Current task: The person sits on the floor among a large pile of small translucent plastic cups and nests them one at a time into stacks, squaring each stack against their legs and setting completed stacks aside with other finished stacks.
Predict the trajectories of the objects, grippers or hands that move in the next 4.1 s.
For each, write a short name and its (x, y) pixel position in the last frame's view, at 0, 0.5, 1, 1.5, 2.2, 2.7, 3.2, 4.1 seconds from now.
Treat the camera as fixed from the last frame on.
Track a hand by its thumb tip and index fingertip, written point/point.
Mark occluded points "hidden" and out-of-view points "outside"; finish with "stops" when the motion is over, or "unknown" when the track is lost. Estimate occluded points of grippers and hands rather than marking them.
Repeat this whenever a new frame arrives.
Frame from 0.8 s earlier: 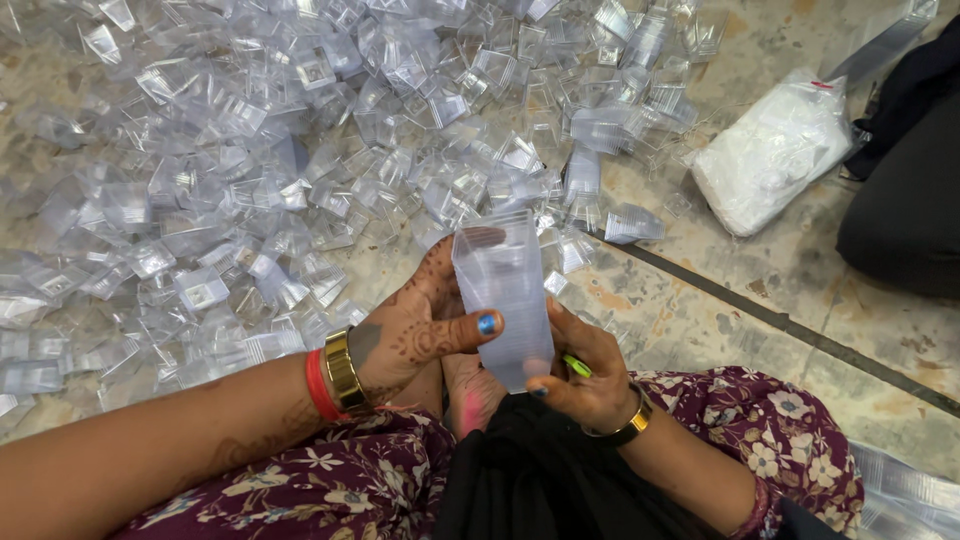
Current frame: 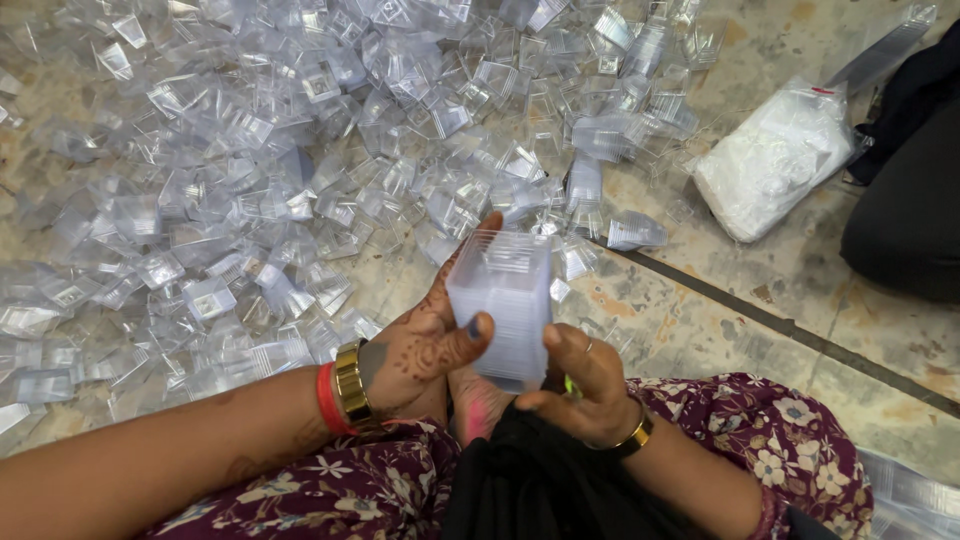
stack of translucent plastic cups: (501, 309) (494, 342) (496, 360) (493, 390) (493, 390) (494, 371) (498, 348) (504, 318)
lime green utility knife: (570, 384) (578, 342) (571, 343) (562, 348) (561, 360) (569, 360) (560, 384) (544, 426)
left hand: (484, 323)/(493, 225) (448, 280)/(520, 267) (482, 315)/(535, 299) (508, 357)/(547, 331) (507, 357)/(548, 326) (502, 333)/(540, 309) (487, 299)/(525, 262) (452, 251)/(502, 225)
right hand: (522, 408)/(545, 330) (621, 320)/(555, 281) (588, 387)/(548, 332) (565, 432)/(544, 345) (557, 422)/(535, 340) (561, 389)/(544, 356) (564, 366)/(568, 364) (517, 393)/(501, 325)

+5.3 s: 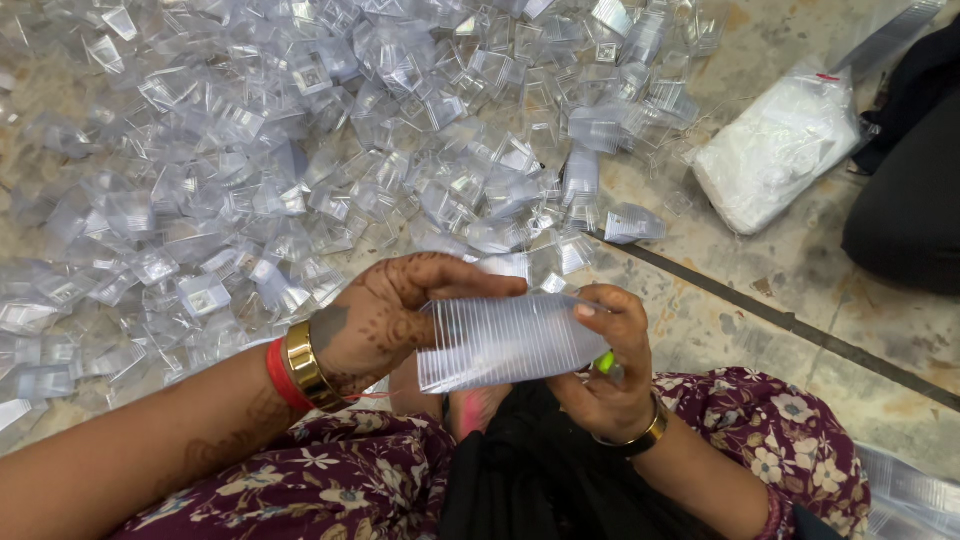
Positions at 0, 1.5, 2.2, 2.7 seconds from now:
stack of translucent plastic cups: (510, 341) (501, 337) (503, 341) (484, 399)
lime green utility knife: (605, 361) (605, 351) (509, 388) (525, 328)
left hand: (443, 341)/(492, 285) (458, 331)/(503, 295) (465, 335)/(502, 300) (451, 386)/(494, 362)
right hand: (552, 364)/(582, 312) (566, 354)/(588, 297) (540, 317)/(523, 305) (524, 395)/(458, 329)

